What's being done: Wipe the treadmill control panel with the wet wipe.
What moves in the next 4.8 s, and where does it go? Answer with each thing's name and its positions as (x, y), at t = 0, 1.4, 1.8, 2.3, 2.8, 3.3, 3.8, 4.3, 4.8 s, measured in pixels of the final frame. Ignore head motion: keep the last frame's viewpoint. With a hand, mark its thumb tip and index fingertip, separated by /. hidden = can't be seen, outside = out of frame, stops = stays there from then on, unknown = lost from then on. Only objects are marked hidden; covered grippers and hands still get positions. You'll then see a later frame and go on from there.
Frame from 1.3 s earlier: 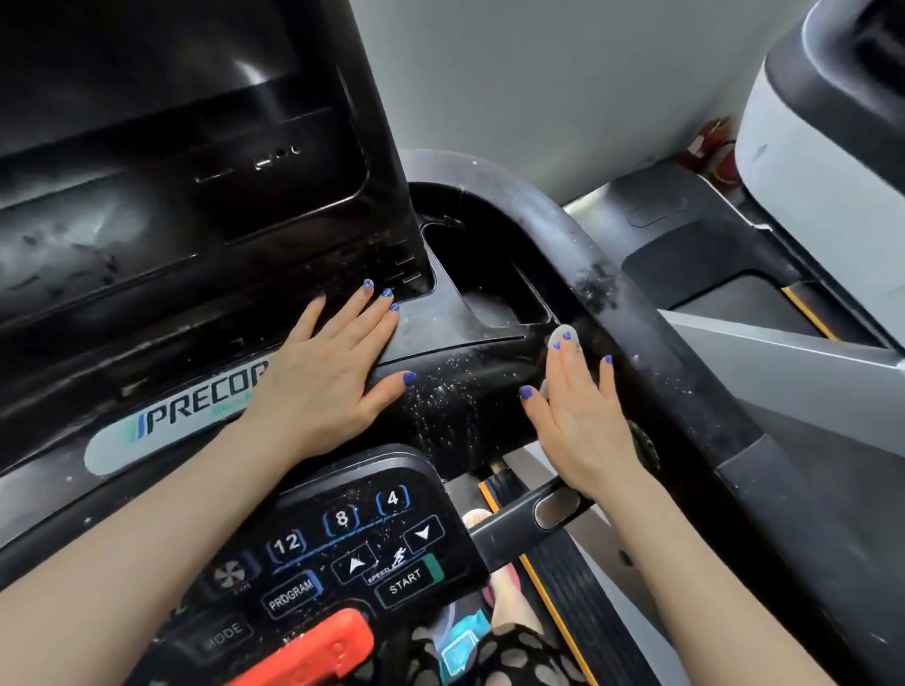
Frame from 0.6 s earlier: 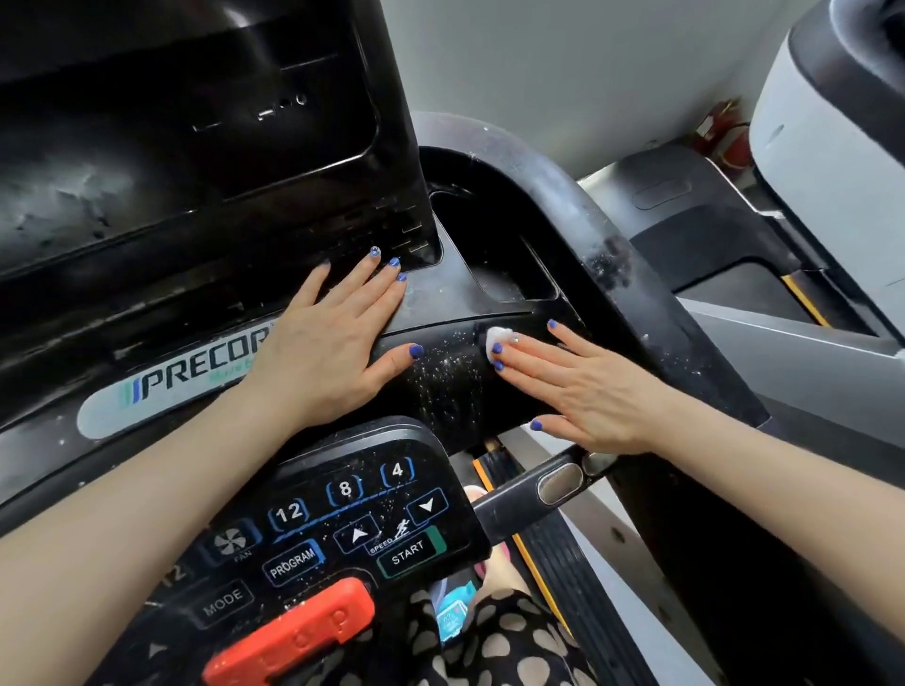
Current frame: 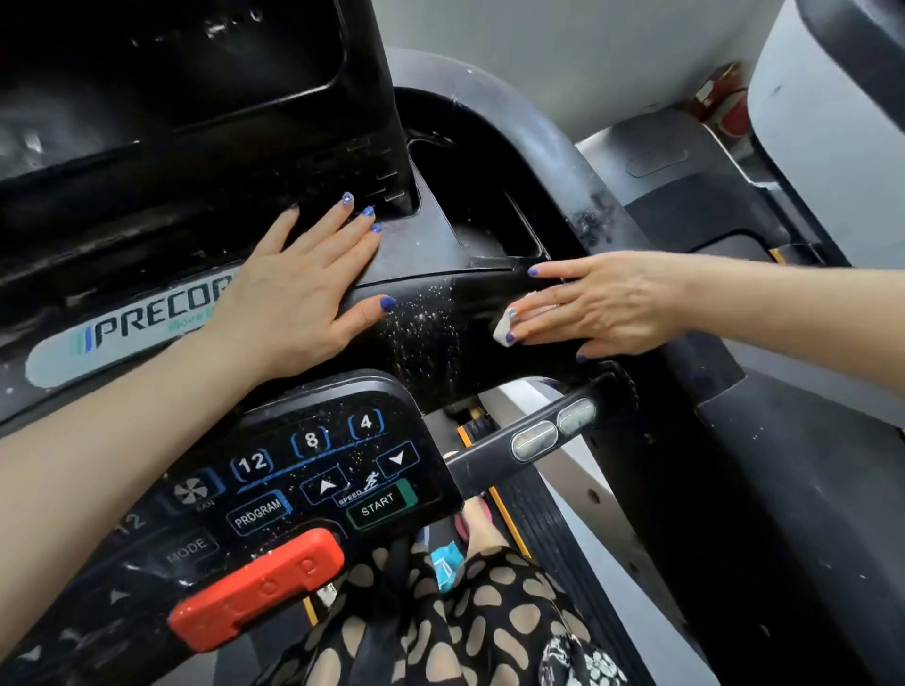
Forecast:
white wet wipe: (506, 328) (451, 373) (439, 367) (432, 348) (443, 286) (433, 214) (430, 214) (430, 245) (395, 242)
left hand: (390, 291)/(373, 223) (383, 284)/(363, 216) (382, 284)/(365, 217) (334, 288)/(325, 218) (319, 295)/(309, 231) stops
right hand: (570, 354)/(510, 326) (510, 372)/(456, 359) (495, 381)/(445, 358) (483, 377)/(436, 343) (438, 349)/(438, 287) (422, 265)/(421, 216) (453, 257)/(419, 220) (453, 248)/(432, 246) (411, 259)/(407, 248)

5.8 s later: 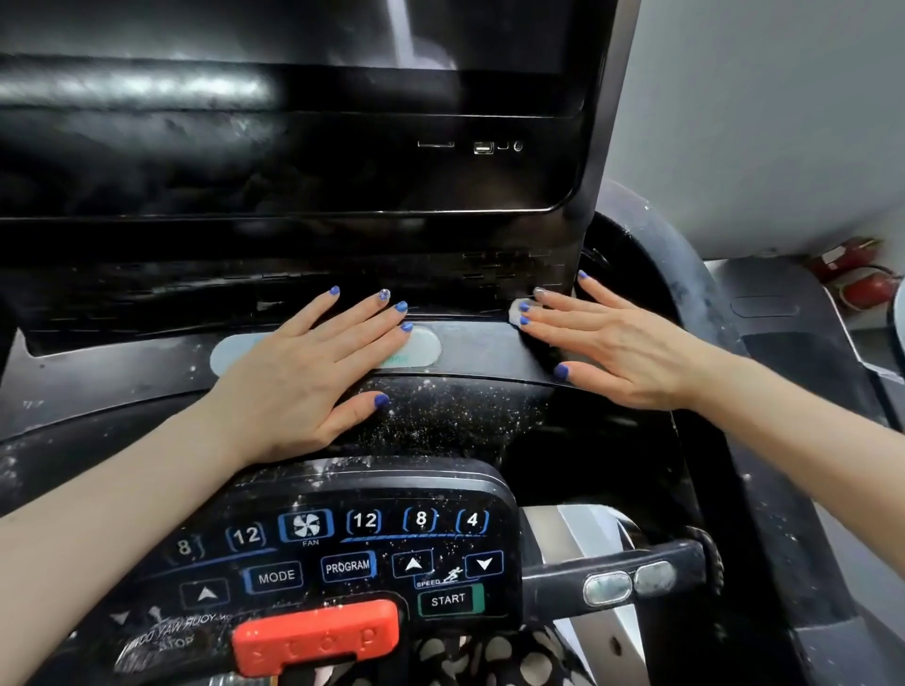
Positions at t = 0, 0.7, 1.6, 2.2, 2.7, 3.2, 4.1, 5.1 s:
white wet wipe: (520, 313) (469, 328) (491, 342) (532, 406) (463, 388) (449, 389) (415, 405) (431, 408)
left hand: (384, 386)/(400, 319) (385, 387)/(399, 318) (338, 394)/(356, 324) (339, 389)/(356, 322) (339, 390)/(359, 322) (332, 395)/(357, 330) (305, 434)/(299, 362) (312, 432)/(300, 364)
right hand: (555, 357)/(521, 309) (494, 389)/(473, 330) (522, 390)/(491, 339) (582, 469)/(539, 410) (525, 441)/(477, 393) (511, 445)/(461, 394) (495, 451)/(430, 410) (530, 444)/(448, 413)

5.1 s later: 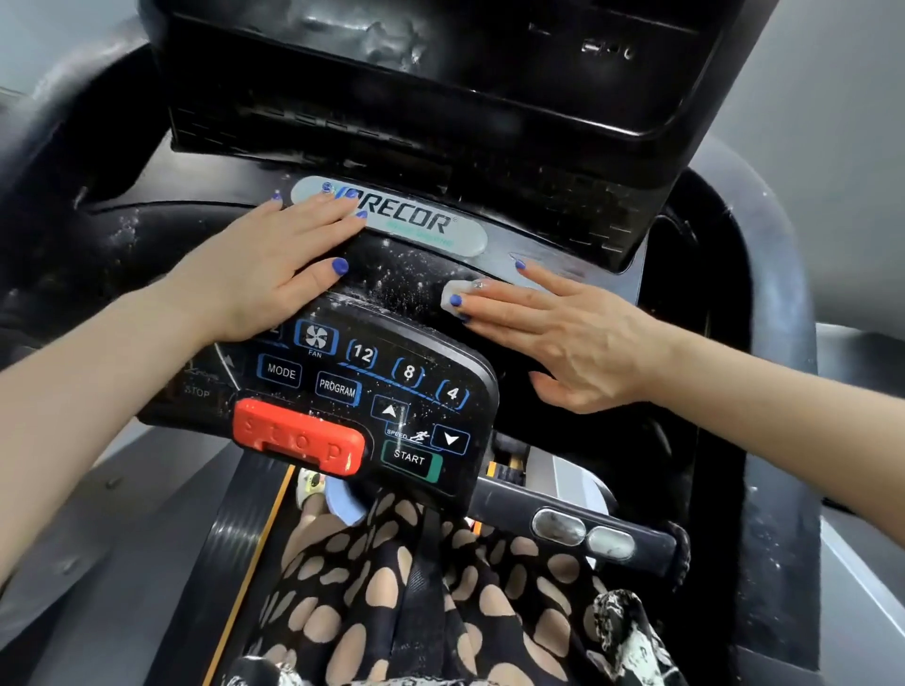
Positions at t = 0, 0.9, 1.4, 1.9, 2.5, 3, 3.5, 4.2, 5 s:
white wet wipe: (457, 297) (515, 358) (505, 327) (494, 293) (418, 307) (486, 223) (428, 170) (338, 126) (453, 196)
left hand: (345, 259)/(360, 217) (359, 277)/(371, 226) (369, 274)/(372, 227) (362, 275)/(356, 218) (346, 292)/(338, 228) (303, 249)/(314, 194) (253, 225)/(284, 186) (255, 228)/(286, 189) (257, 232)/(289, 194)
right hand: (536, 367)/(470, 307) (564, 403)/(527, 367) unknown

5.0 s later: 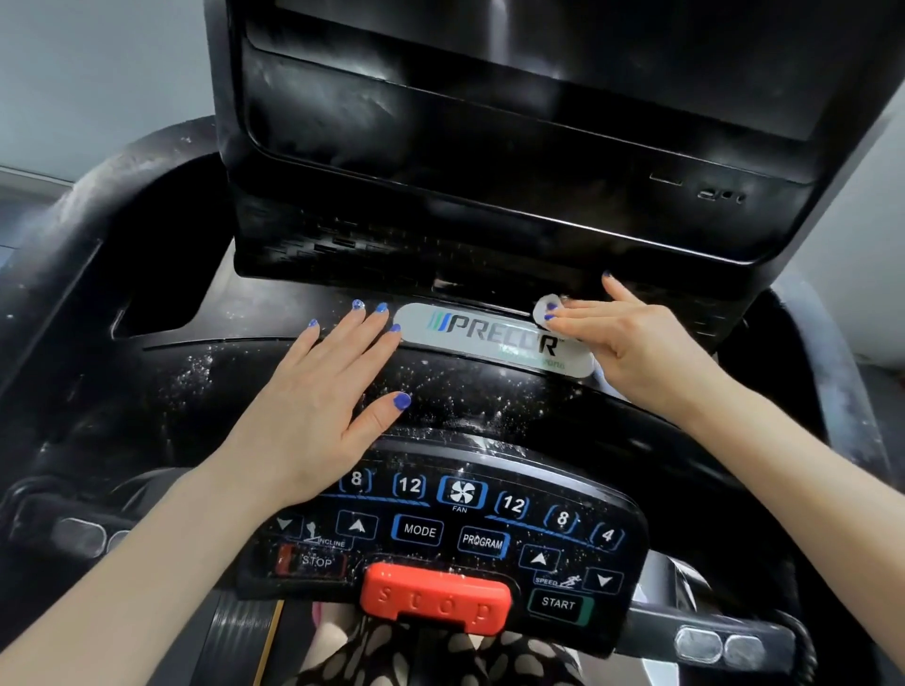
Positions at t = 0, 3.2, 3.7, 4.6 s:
white wet wipe: (549, 311) (514, 407) (489, 415) (527, 454)
left hand: (401, 391)/(394, 327) (352, 395)/(349, 328) stops
right hand: (587, 342)/(549, 321) (571, 418)/(513, 412) (558, 424)/(503, 421) (570, 499)/(518, 462)

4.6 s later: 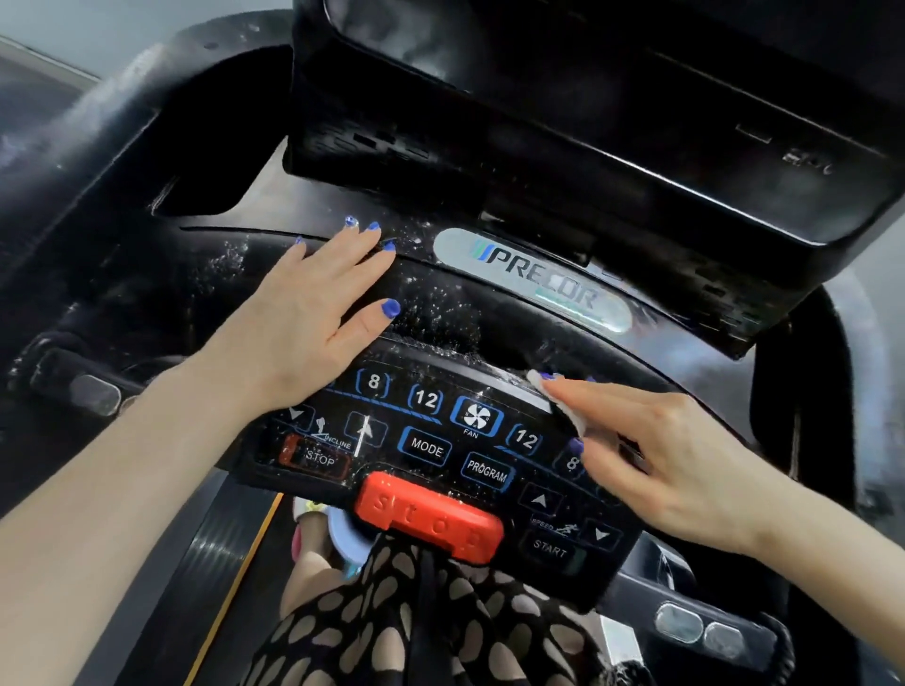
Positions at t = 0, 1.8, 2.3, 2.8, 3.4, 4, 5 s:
white wet wipe: (549, 390) hidden hidden (436, 281) (499, 241) (478, 217) (390, 191)
left hand: (386, 298)/(387, 243) (328, 292)/(354, 238) (327, 291)/(350, 241) (325, 293)/(344, 237) (318, 253)/(341, 208) (336, 240)/(361, 197) (283, 260)/(301, 203)

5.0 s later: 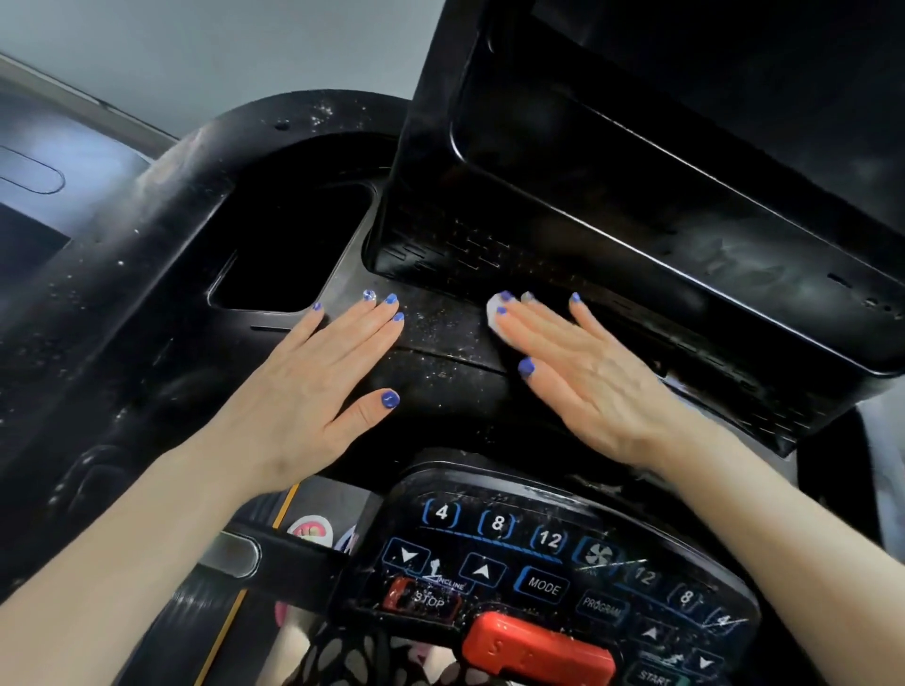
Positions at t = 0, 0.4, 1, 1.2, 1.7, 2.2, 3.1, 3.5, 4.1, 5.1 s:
white wet wipe: (499, 313) (482, 303) (451, 335) (408, 299) (433, 327) (305, 290) (426, 334) (483, 380) (436, 391) (389, 418)
left hand: (393, 387)/(397, 314) (390, 387)/(397, 313) (348, 395)/(345, 314) (315, 396)/(309, 317) (305, 404)/(296, 320) (305, 403)/(291, 323) (287, 413)/(271, 331) (294, 414)/(273, 331) stops
right hand: (523, 358)/(497, 307) (510, 343)/(480, 293) (492, 399)/(454, 333) (440, 351)/(411, 292) (476, 384)/(439, 324) (331, 335)/(313, 285) (469, 380)/(430, 333) (535, 428)/(481, 381) (495, 436)/(448, 388) (443, 442)/(396, 411)

